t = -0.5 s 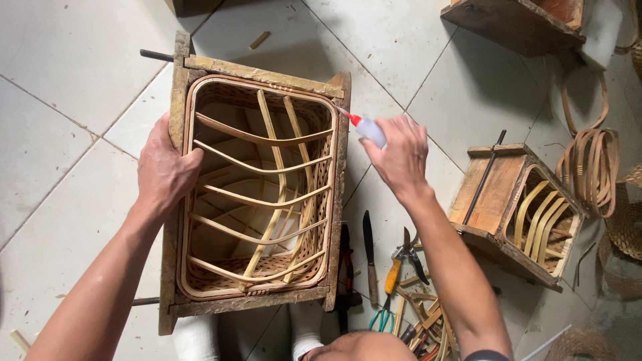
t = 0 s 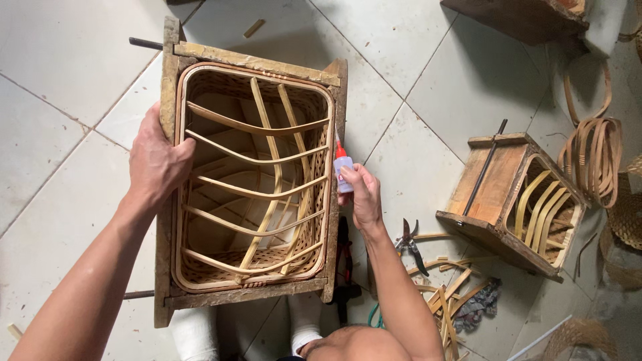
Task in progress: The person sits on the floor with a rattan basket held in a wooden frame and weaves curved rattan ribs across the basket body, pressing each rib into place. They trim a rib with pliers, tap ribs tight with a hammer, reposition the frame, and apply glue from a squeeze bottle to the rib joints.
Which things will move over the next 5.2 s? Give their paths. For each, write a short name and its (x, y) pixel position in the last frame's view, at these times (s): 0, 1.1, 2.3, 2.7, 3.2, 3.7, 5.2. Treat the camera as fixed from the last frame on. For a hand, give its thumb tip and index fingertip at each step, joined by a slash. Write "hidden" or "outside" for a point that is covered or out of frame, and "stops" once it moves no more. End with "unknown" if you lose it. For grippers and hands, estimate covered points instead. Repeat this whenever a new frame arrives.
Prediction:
rattan basket in wooden frame: (253, 178) (257, 172) (258, 165) (254, 167) (259, 171) (257, 172) (263, 164)
glue squeeze bottle with red nozzle: (343, 171) (343, 202) (336, 255) (331, 290) (340, 283) (337, 280) (300, 279)
left hand: (184, 140)/(169, 105) (188, 136)/(170, 100) (186, 139)/(167, 98) (197, 143)/(171, 106) (191, 283)/(167, 243) (192, 281)/(169, 245) (198, 277)/(174, 235)
right hand: (345, 170)/(341, 174) (345, 200)/(342, 209) (340, 254)/(333, 262) (334, 287)/(328, 295) (338, 296)/(345, 270) (342, 291)/(341, 267) (302, 286)/(298, 264)

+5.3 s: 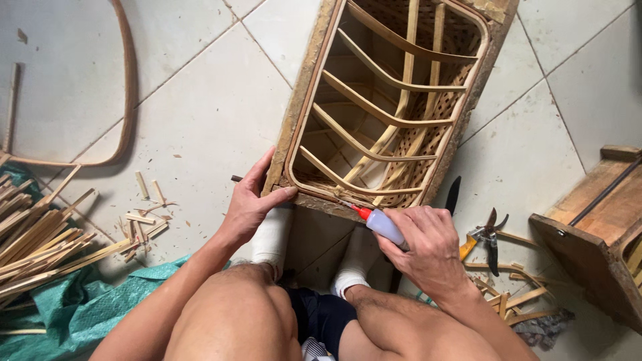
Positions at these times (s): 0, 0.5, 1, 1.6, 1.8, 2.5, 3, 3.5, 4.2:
rattan basket in wooden frame: (387, 102) (387, 95) (389, 90) (388, 89) (388, 91) (389, 90) (389, 92) (386, 94) (383, 97)
glue squeeze bottle with red nozzle: (383, 225) (369, 218) (354, 212) (331, 122) (322, 119) (346, 73) (335, 72) (351, 35) outside
left hand: (291, 192)/(276, 148) (293, 190)/(279, 148) (286, 188)/(277, 150) (285, 172)/(281, 148) (286, 173)/(282, 148) (285, 174)/(281, 148) (284, 175)/(280, 149) (283, 178)/(280, 151) (283, 182)/(279, 153)
right hand: (381, 236)/(388, 210) (367, 231)/(372, 206) (355, 222)/(360, 199) (343, 121)/(327, 99) (336, 117)/(316, 98) (354, 63)/(340, 51) (346, 59)/(334, 48) (361, 18)/(346, 12) outside

